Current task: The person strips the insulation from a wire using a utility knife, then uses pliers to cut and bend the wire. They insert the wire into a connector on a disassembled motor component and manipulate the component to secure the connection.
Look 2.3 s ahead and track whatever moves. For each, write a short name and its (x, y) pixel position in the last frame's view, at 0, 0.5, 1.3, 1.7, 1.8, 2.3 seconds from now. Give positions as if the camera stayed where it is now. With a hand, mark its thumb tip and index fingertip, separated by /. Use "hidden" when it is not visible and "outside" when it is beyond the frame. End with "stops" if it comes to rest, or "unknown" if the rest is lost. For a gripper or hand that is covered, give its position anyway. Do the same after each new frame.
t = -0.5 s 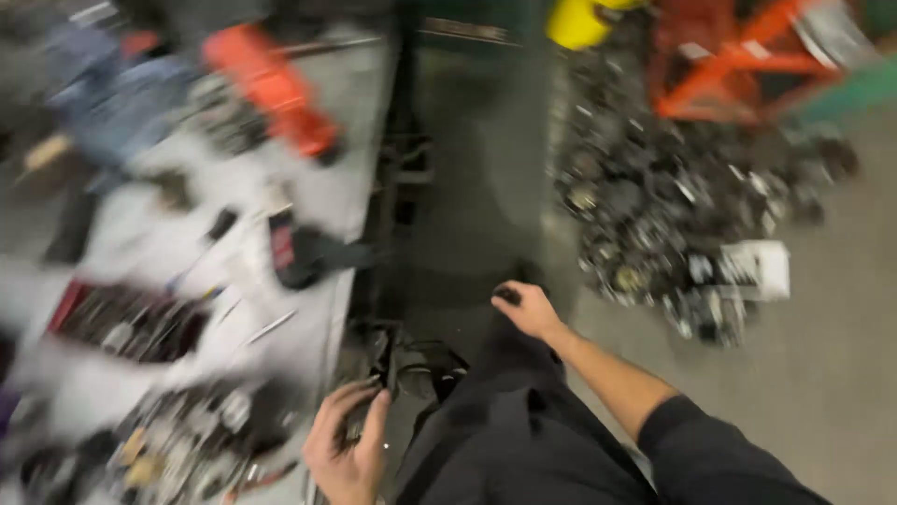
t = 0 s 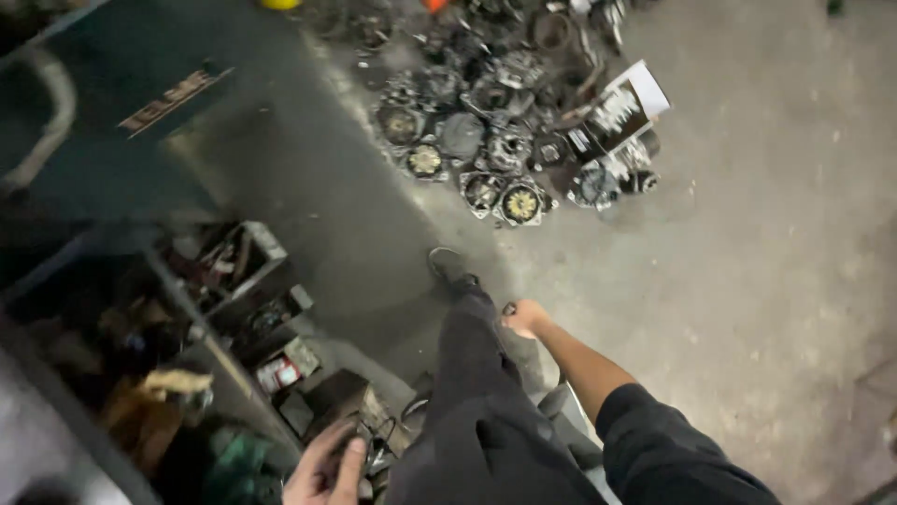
small motor component with wire: (336, 456) (361, 396) (360, 428) (350, 419) (344, 422) (359, 419)
black hose with end coupler: (510, 310) (502, 273) (479, 267) (458, 293) (441, 310) (470, 304)
left hand: (354, 440)/(345, 427) (380, 404)/(375, 377) (387, 418)/(380, 397) (371, 421)/(365, 404) (366, 422)/(360, 406) (377, 417)/(372, 399)
right hand: (500, 321)/(505, 313) (488, 281)/(492, 279) (467, 272)/(478, 271) (444, 302)/(460, 287) (430, 318)/(445, 302) (458, 316)/(469, 307)

